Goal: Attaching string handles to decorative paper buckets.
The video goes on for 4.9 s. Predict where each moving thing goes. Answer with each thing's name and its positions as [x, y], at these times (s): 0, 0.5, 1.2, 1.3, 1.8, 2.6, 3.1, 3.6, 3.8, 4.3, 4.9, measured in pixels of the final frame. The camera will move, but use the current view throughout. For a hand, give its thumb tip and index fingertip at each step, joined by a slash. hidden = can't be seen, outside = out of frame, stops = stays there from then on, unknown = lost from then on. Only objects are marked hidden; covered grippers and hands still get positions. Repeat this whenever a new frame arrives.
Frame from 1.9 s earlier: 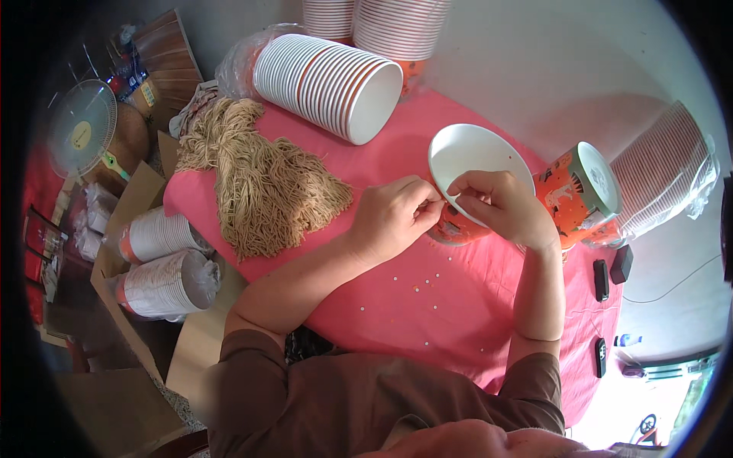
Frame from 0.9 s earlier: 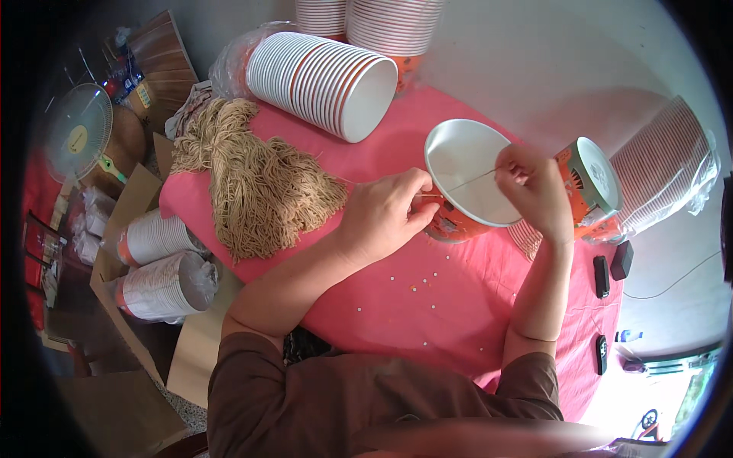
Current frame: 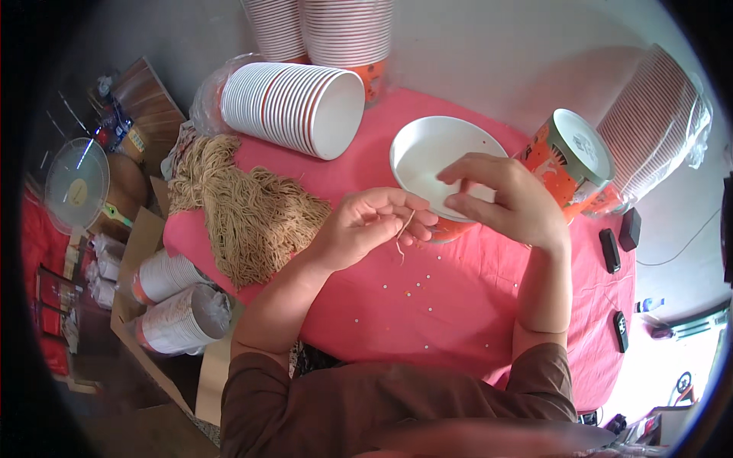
orange paper bucket with white interior: [441, 172] [438, 174] [428, 176] [426, 176] [425, 173] [423, 181] [422, 182] [420, 180] [415, 179] [408, 178] [416, 185]
single tan string: [405, 226] [401, 206] [381, 202] [372, 202] [376, 225] [410, 234] [419, 232] [414, 219] [416, 220] [397, 197] [416, 205]
left hand: [404, 218]/[425, 207] [392, 198]/[391, 191] [349, 182]/[359, 171] [327, 177]/[339, 165] [351, 189]/[364, 171] [396, 243]/[403, 221] [408, 234]/[408, 230] [401, 223]/[403, 214] [410, 234]/[410, 229] [386, 202]/[386, 200] [387, 216]/[389, 215]
right hand: [454, 205]/[446, 179] [414, 236]/[427, 225] [411, 239]/[433, 235] [409, 236]/[429, 234] [406, 226]/[422, 227] [421, 245]/[425, 238] [430, 243]/[434, 236] [423, 230]/[426, 222] [421, 212]/[423, 209] [417, 205]/[415, 183] [438, 201]/[444, 191]

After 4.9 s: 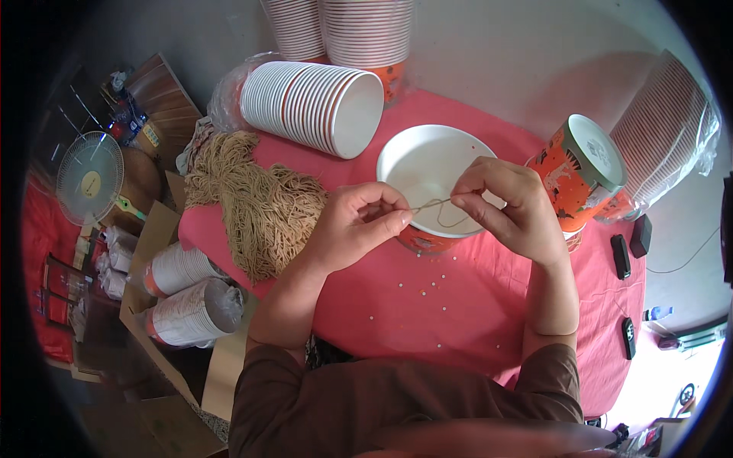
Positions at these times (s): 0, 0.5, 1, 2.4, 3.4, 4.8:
orange paper bucket with white interior: [435, 185] [437, 176] [441, 171] [439, 172] [437, 173] [436, 182]
single tan string: [435, 205] [422, 214] [420, 215] [414, 213] [420, 211] [427, 207]
left hand: [406, 215]/[408, 215] [411, 216]/[418, 214] [419, 222]/[413, 219] [403, 214]/[407, 212] [407, 210]/[416, 209] [390, 194]/[388, 190]
right hand: [456, 202]/[462, 192] [428, 214]/[437, 207] [423, 207]/[431, 213] [433, 213]/[427, 207] [434, 214]/[432, 207] [446, 206]/[451, 197]

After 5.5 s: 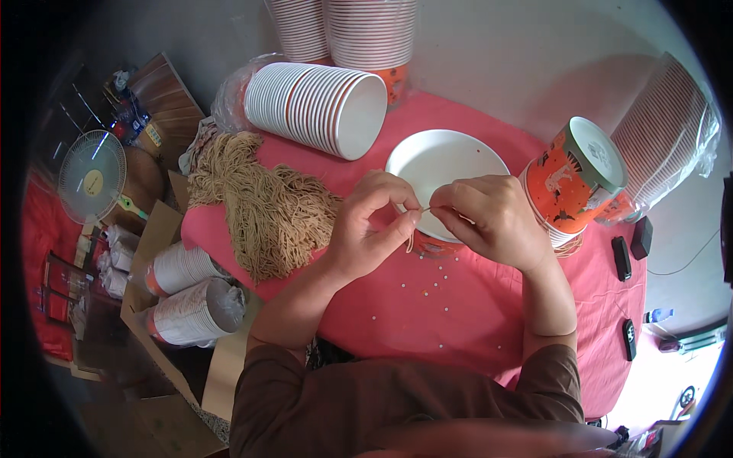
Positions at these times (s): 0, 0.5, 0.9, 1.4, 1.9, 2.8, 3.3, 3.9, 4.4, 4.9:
orange paper bucket with white interior: [441, 177] [450, 193] [450, 193] [454, 192] [455, 206] [443, 185] [443, 185] [443, 185] [437, 184] [427, 167]
single tan string: [421, 211] [461, 188] [465, 186] [467, 186] [468, 166] [415, 201] [437, 182] [410, 213] [422, 204] [425, 164]
left hand: [417, 216]/[412, 213] [417, 223]/[412, 218] [411, 227]/[411, 223] [436, 251]/[440, 239] [394, 193]/[390, 181] [429, 269]/[457, 232] [395, 208]/[408, 224] [403, 212]/[432, 221] [427, 244]/[427, 229] [371, 169]/[370, 156]
right hand: [443, 211]/[444, 203] [509, 157]/[515, 156] [519, 142]/[521, 142] [517, 146]/[523, 144] [533, 160]/[532, 153] [455, 233]/[444, 231] [506, 141]/[501, 129] [434, 223]/[421, 204] [471, 186]/[468, 180] [464, 189]/[467, 186]

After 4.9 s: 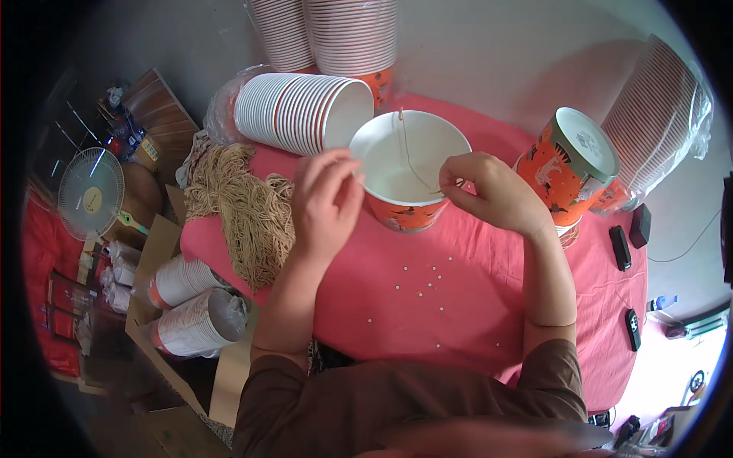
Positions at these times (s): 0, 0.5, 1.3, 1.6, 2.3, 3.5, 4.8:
orange paper bucket with white interior: [409, 169] [418, 170] [445, 170] [448, 173] [451, 172] [440, 178] [440, 173]
single tan string: [410, 166] [412, 176] [445, 165] [448, 169] [465, 167] [408, 210] [408, 218]
left hand: [357, 174]/[355, 162] [407, 224]/[408, 221] [414, 244]/[418, 246] [416, 246]/[418, 250] [412, 242]/[416, 237] [379, 197]/[375, 191] [396, 214]/[398, 218]
right hand: [451, 189]/[454, 185] [448, 210]/[449, 205] [452, 236]/[464, 232] [452, 238]/[462, 234] [441, 240]/[440, 233] [434, 222]/[434, 210] [420, 210]/[425, 208]

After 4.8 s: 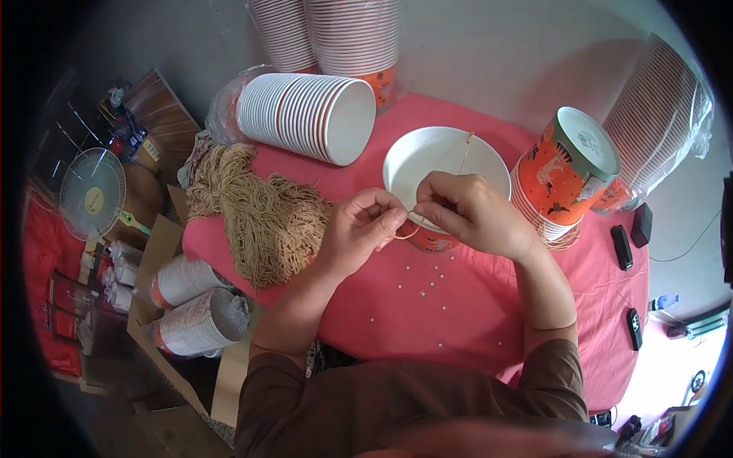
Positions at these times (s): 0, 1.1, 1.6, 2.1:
single tan string: [410, 218] [422, 218] [410, 213] [422, 205]
left hand: [399, 213]/[401, 217] [412, 220]/[414, 217] [397, 207]/[406, 211] [406, 218]/[413, 218]
right hand: [422, 209]/[427, 207] [426, 205]/[421, 193] [427, 218]/[421, 206] [441, 202]/[441, 198]

